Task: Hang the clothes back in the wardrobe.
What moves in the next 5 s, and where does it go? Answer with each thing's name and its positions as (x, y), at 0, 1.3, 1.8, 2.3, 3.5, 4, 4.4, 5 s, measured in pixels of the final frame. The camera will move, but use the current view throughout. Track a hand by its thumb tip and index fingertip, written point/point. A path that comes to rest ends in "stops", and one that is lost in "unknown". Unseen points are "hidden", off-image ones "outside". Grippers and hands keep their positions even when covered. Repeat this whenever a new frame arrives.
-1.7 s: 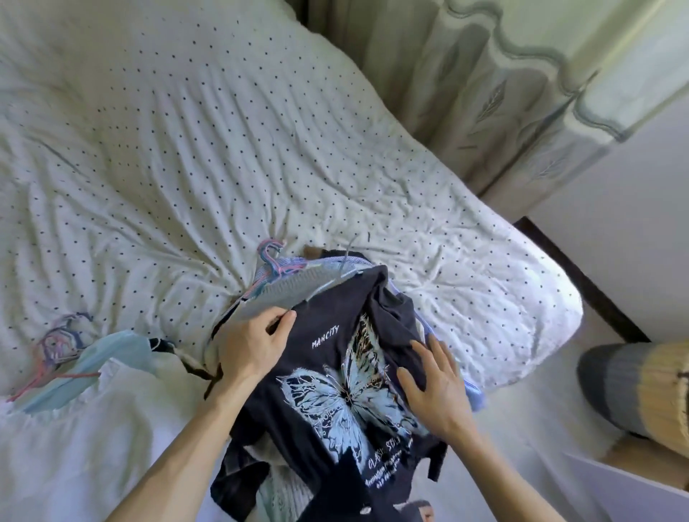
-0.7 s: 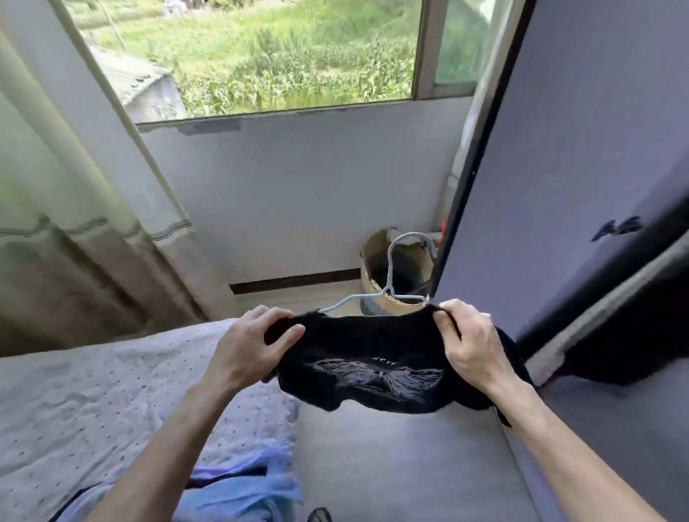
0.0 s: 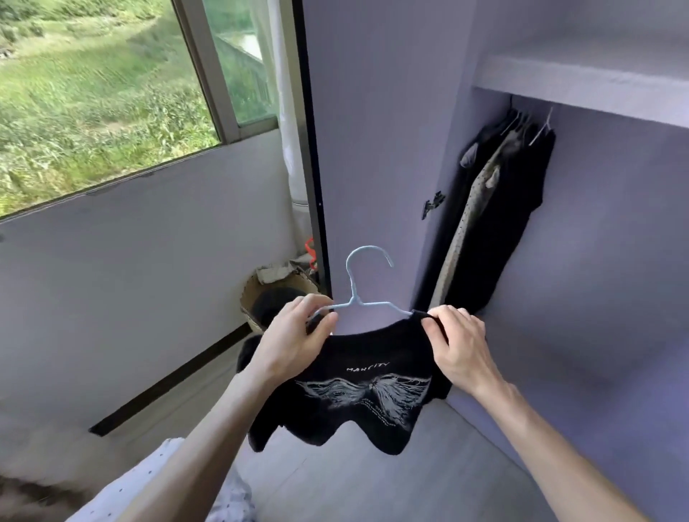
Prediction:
black butterfly-print shirt on hanger: (357, 385) (518, 256) (539, 239) (533, 249) (520, 256) stops
left hand: (332, 316)/(332, 308) (544, 206)/(551, 197) (572, 164)/(574, 151) (566, 166)/(568, 155) (496, 197)/(496, 183) (277, 407)/(269, 382) outside outside
right hand: (430, 319)/(429, 324) outside outside outside (669, 127)/(682, 107) (382, 357)/(364, 336) outside outside

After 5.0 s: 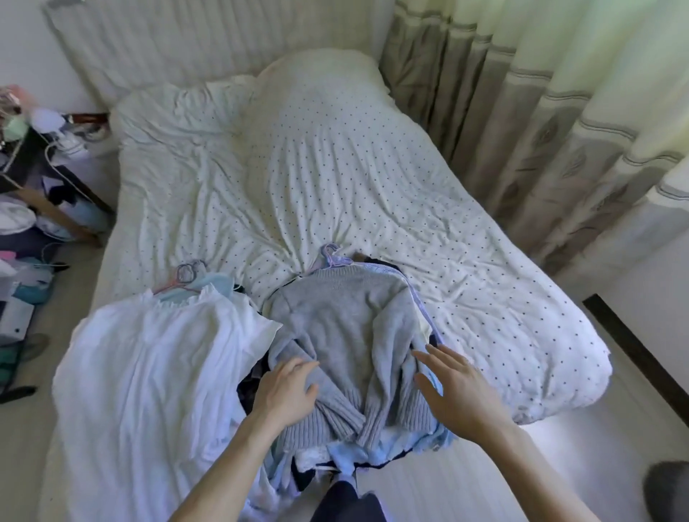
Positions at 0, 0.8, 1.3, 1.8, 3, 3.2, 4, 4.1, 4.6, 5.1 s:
grey knit sweater on pink hanger: (347, 350) (347, 350) (340, 347) (361, 334) outside outside hidden hidden hidden hidden
left hand: (316, 379)/(317, 357) (298, 285)/(294, 274) (311, 283)/(300, 285) (361, 271)/(352, 267) outside outside unknown
right hand: (417, 372)/(412, 346) (362, 314)/(372, 296) (364, 318)/(373, 307) (453, 290)/(477, 269) unknown

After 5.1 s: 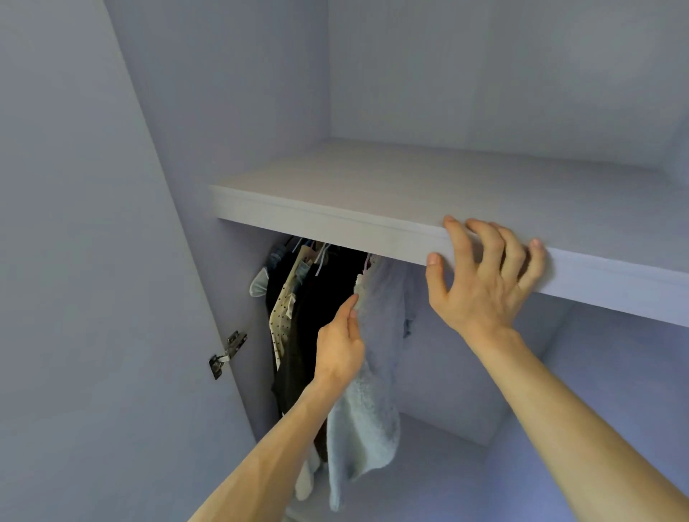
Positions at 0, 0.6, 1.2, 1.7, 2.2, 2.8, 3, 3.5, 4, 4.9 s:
grey knit sweater on pink hanger: (374, 361) (367, 354) (350, 346) (336, 335) stops
left hand: (350, 311)/(352, 292) (354, 296)/(354, 273) (334, 295)/(329, 280) (335, 330)/(318, 297) outside/(125, 494) unknown
right hand: (443, 249)/(459, 217) (443, 244)/(458, 214) (442, 246)/(456, 218) (444, 246)/(456, 211) (289, 490)/(282, 457) unknown

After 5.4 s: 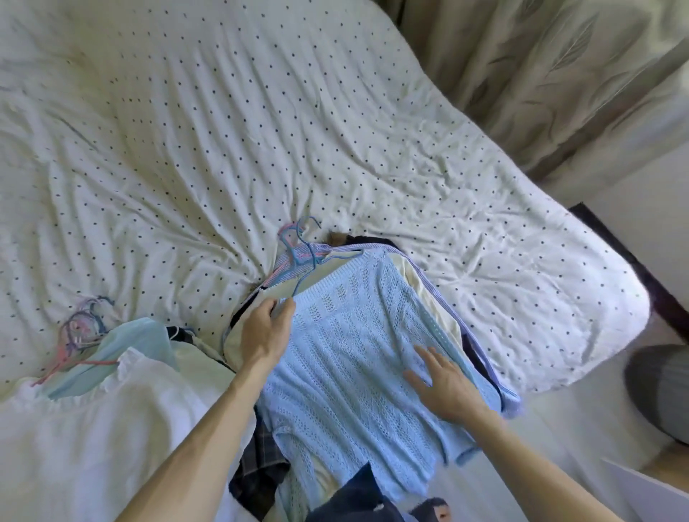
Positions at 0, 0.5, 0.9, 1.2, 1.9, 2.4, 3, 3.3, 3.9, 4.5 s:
light blue knit sweater on hanger: (361, 371) (501, 439) outside outside outside outside hidden hidden hidden hidden
left hand: (291, 302)/(281, 323) outside/(682, 482) unknown
right hand: (405, 370)/(415, 343) outside unknown

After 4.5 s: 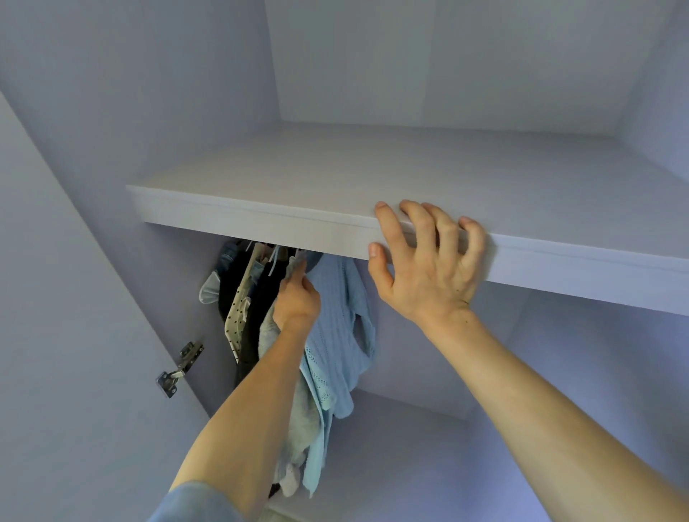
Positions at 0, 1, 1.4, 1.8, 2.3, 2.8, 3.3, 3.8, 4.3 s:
light blue knit sweater on hanger: (336, 339) (319, 295) stops
left hand: (303, 276)/(300, 257) outside unknown
right hand: (387, 236)/(394, 201) outside/(228, 494) unknown

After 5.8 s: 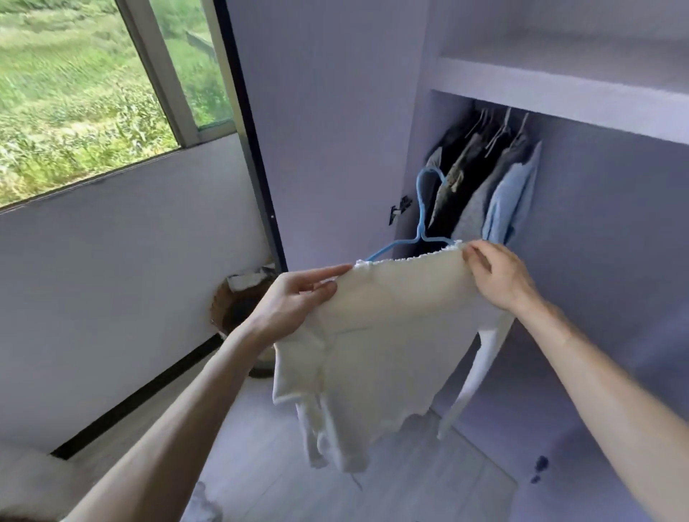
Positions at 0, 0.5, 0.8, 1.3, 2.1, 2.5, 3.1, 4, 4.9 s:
cream long-sleeve top on blue hanger: (382, 339) (466, 312) (521, 286) (549, 250) (540, 237) (530, 232) (543, 221) (543, 221) hidden
left hand: (337, 282)/(350, 266) (478, 254)/(495, 237) (530, 226)/(545, 211) (563, 187)/(572, 173) (545, 186)/(548, 177) (517, 182)/(515, 171) (518, 212)/(508, 191) outside outside
right hand: (466, 251)/(461, 251) (655, 148)/outside outside outside outside outside outside (256, 466)/(241, 446) outside

